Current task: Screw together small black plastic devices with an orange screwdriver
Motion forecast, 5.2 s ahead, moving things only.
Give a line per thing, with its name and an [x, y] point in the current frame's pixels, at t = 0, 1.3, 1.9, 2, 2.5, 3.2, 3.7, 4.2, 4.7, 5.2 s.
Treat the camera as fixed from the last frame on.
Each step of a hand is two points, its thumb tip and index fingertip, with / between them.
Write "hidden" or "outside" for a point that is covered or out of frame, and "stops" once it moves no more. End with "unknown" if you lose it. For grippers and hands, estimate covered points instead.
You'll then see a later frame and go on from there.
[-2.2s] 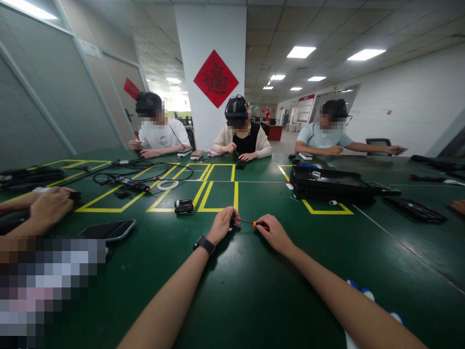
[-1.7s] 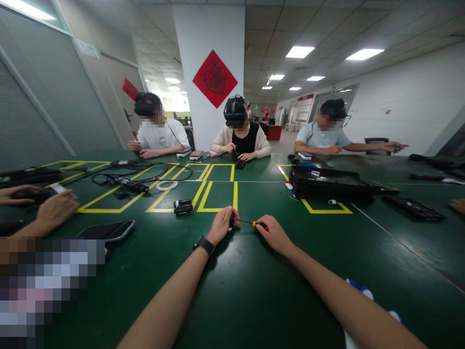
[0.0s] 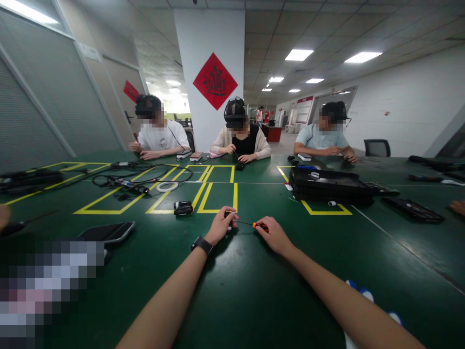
left hand: [235, 213]/[236, 211] [234, 222]/[236, 212] [234, 221]/[236, 214] [234, 221]/[236, 213] [239, 220]/[238, 214] [243, 220]/[241, 215] [237, 211]/[241, 216] [232, 208]/[239, 216] stops
right hand: [258, 227]/[256, 227] [258, 224]/[255, 224] [257, 226]/[255, 222] [256, 226]/[254, 222] [257, 227]/[256, 223] [262, 223]/[258, 224] [260, 224]/[256, 224] [260, 226]/[256, 224] [258, 229]/[256, 225] [265, 216]/[265, 213]

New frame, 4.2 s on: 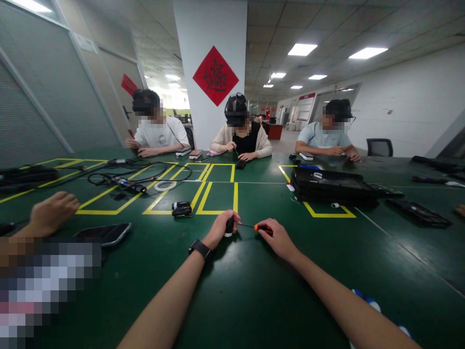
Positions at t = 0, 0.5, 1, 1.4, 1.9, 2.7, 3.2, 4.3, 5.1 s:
orange and black screwdriver: [257, 227] [256, 230] [261, 222] [264, 237] [266, 249] [265, 250] [261, 252] [255, 227] [256, 228]
right hand: [261, 231]/[257, 228] [259, 234]/[257, 229] [267, 221]/[267, 218] [261, 236]/[259, 232] [255, 246]/[254, 241] [254, 248]/[252, 243] [253, 252]/[251, 250] [261, 232]/[257, 223] [260, 230]/[257, 229]

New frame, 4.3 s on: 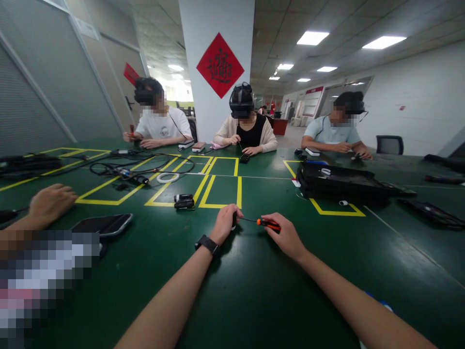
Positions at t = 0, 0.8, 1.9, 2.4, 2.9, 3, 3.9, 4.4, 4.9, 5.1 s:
left hand: [236, 207]/[240, 217] [240, 207]/[245, 217] [241, 206]/[244, 216] [241, 208]/[244, 216] [248, 212]/[244, 217] [250, 216]/[245, 217] stops
right hand: [268, 228]/[263, 218] [266, 225]/[262, 224] [266, 227]/[262, 224] [266, 225]/[262, 225] [267, 225]/[262, 226] [267, 226]/[262, 225] [264, 219]/[260, 225] [266, 222]/[261, 222] [266, 221]/[261, 223] [266, 226]/[262, 222]

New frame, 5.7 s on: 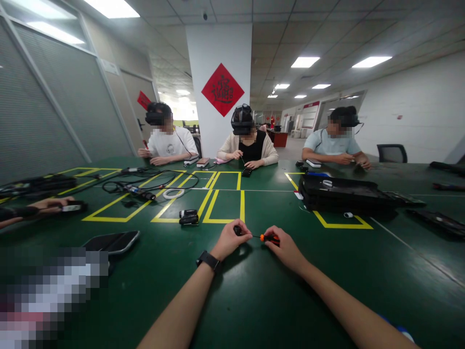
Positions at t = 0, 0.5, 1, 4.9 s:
left hand: [252, 236]/[247, 233] [245, 223]/[247, 231] [243, 223]/[246, 231] [252, 234]/[247, 234]

